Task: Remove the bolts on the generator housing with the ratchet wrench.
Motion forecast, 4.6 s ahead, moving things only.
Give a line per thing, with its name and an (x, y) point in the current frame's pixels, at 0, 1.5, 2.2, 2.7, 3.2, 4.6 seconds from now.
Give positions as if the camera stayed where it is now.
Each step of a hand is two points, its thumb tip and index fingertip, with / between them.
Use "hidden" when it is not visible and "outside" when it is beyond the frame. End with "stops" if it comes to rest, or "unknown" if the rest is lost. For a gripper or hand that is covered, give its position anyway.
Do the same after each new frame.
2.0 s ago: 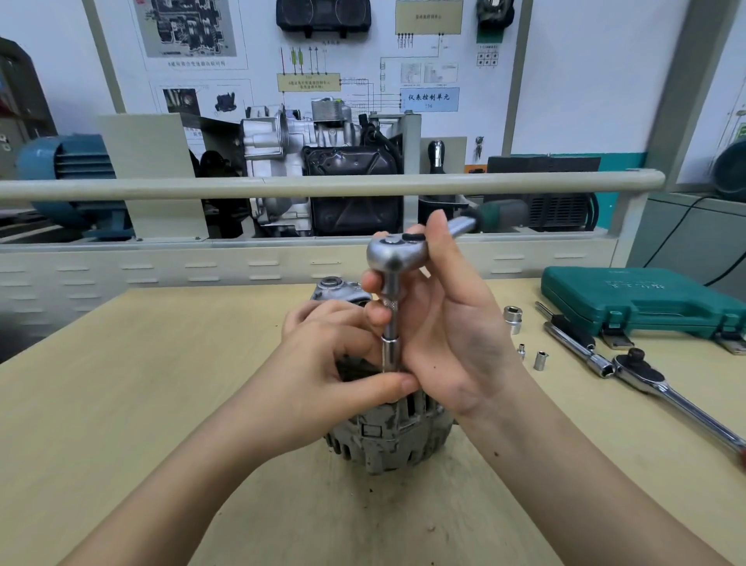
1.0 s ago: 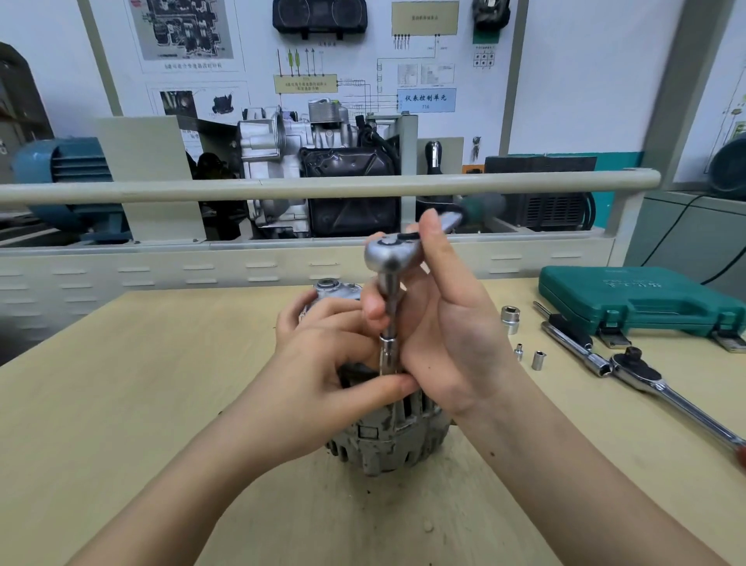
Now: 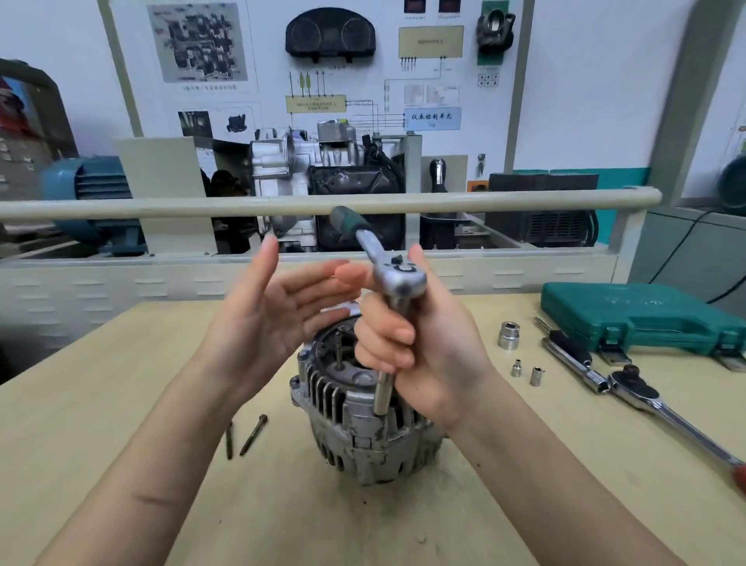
left hand: (281, 234)/(365, 272) (348, 248)/(410, 345) (407, 365)/(412, 344) (397, 368)/(409, 364) (403, 366)/(388, 369) (393, 364)/(406, 362)
right hand: (402, 245)/(336, 278) (337, 296)/(380, 269) (399, 283)/(388, 287) (399, 286)/(351, 283) (366, 305)/(388, 294) (373, 294)/(354, 294)

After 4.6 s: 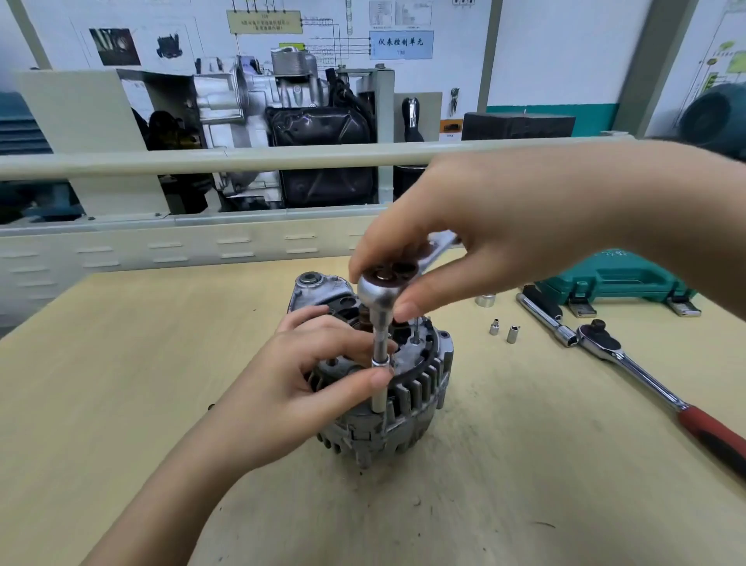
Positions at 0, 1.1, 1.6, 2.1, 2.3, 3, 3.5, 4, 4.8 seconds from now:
green-handled ratchet wrench with socket extension: (386, 286) (387, 289) (384, 284) (381, 293) (381, 287) (377, 290) (379, 302) (377, 292) (384, 285)
left hand: (396, 373)/(407, 365) (407, 381)/(386, 377) (407, 377)/(381, 379) (400, 374)/(381, 379) (404, 371)/(371, 377) (401, 363)/(407, 376) (407, 373)/(386, 375) (403, 378)/(382, 377) (402, 374)/(376, 375)
right hand: (379, 315)/(349, 298) (362, 338)/(369, 299) (362, 327)/(372, 298) (356, 327)/(349, 299) (352, 322)/(368, 299) (348, 321)/(354, 300) (347, 348)/(359, 311) (344, 328)/(345, 304) (348, 326)/(308, 303)

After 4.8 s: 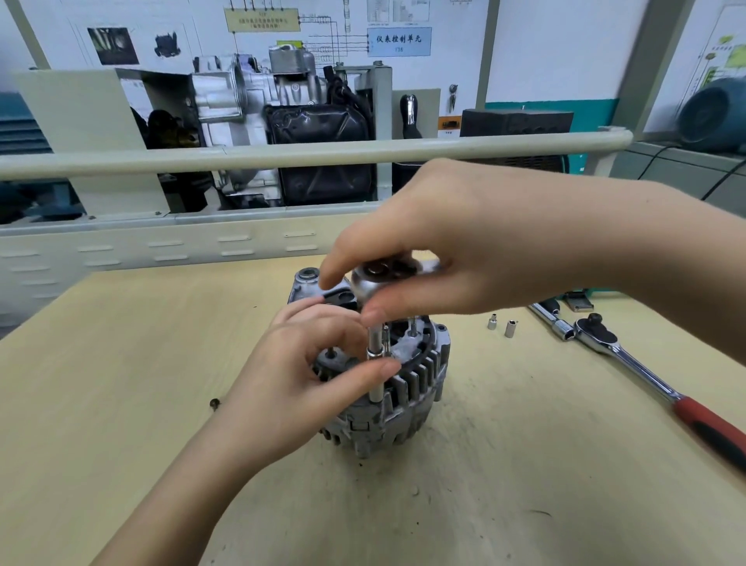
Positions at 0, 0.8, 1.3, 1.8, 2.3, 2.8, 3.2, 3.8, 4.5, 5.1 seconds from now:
green-handled ratchet wrench with socket extension: (380, 278) (365, 295) (373, 281) (382, 283) (381, 275) (385, 272) (377, 282) (382, 285) (372, 287) (375, 283)
left hand: (398, 364)/(374, 366) (404, 369)/(410, 366) (408, 362)/(388, 371) (394, 378)/(400, 364) (403, 372)/(405, 342) (404, 371)/(404, 359) (408, 373)/(397, 376) (401, 376)/(386, 383) (405, 377)/(388, 359) (404, 376)/(388, 376)

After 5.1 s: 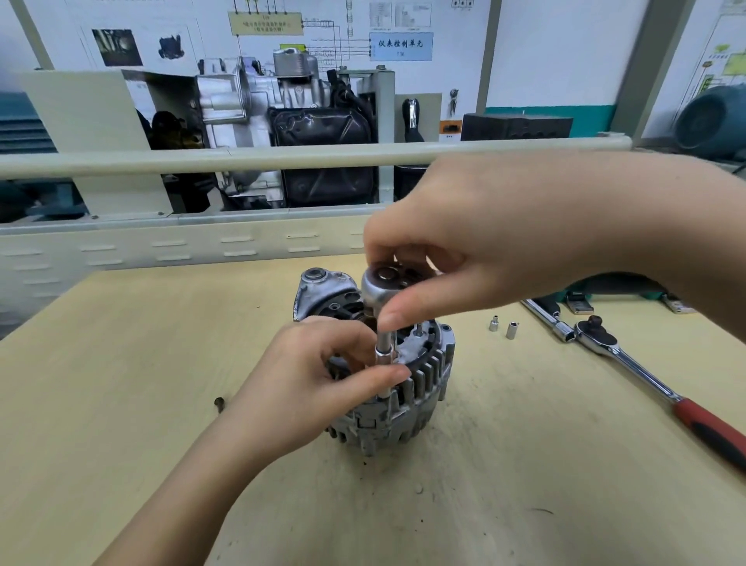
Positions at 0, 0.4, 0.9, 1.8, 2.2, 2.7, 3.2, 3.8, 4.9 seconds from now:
green-handled ratchet wrench with socket extension: (386, 281) (391, 269) (388, 276) (393, 266) (395, 269) (396, 273) (397, 270) (390, 269) (399, 264)
left hand: (413, 373)/(396, 373) (411, 369)/(397, 374) (412, 373)/(415, 384) (413, 368)/(388, 379) (411, 376)/(400, 367) (405, 366)/(410, 356) (403, 368)/(423, 336) (411, 367)/(423, 348) (410, 368)/(408, 355)
right hand: (367, 332)/(382, 293) (374, 307)/(363, 288) (374, 313)/(353, 292) (388, 306)/(403, 283) (381, 315)/(365, 288) (387, 305)/(358, 287) (389, 299)/(363, 287) (380, 293)/(361, 287) (386, 301)/(383, 286)

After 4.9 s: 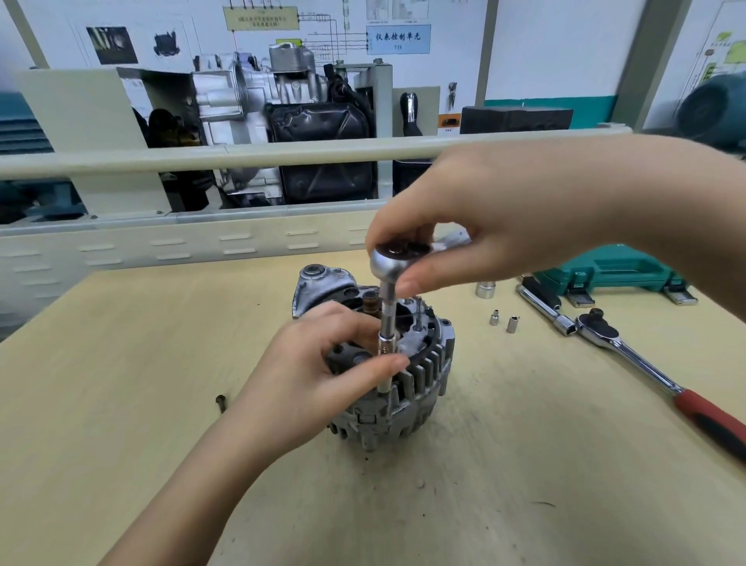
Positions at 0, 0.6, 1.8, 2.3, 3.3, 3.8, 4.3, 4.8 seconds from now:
left hand: (409, 363)/(407, 350) (406, 357)/(413, 352) (403, 362)/(413, 350) (406, 362)/(409, 353) (407, 355)/(390, 373) (408, 358)/(395, 357) (414, 359)/(383, 369) (400, 358)/(416, 341)
right hand: (382, 296)/(381, 281) (374, 295)/(380, 282) (361, 288)/(360, 275) (353, 287)/(360, 268) (355, 292)/(347, 262) (391, 217)/(383, 240) (389, 262)/(370, 259) (397, 271)/(357, 259)

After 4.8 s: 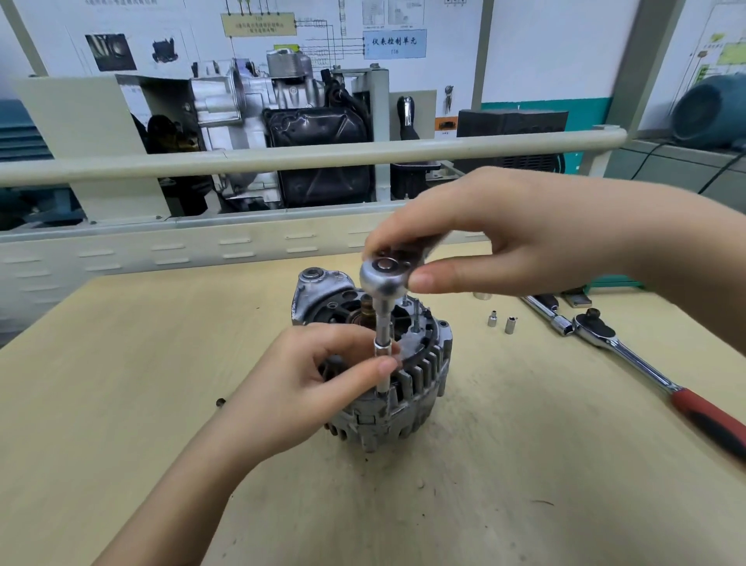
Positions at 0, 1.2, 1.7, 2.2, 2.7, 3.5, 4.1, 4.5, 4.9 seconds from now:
left hand: (398, 359)/(414, 342) (408, 371)/(396, 367) (400, 361)/(408, 367) (403, 360)/(419, 357) (406, 357)/(404, 364) (406, 367)/(400, 356) (414, 358)/(398, 370) (405, 363)/(407, 349) (408, 361)/(398, 359)
right hand: (394, 274)/(354, 262) (390, 288)/(360, 273) (387, 283)/(355, 277) (383, 281)/(367, 279) (379, 289)/(370, 276) (378, 287)/(352, 278) (366, 292)/(365, 271) (360, 286)/(352, 274) (378, 300)/(381, 280)

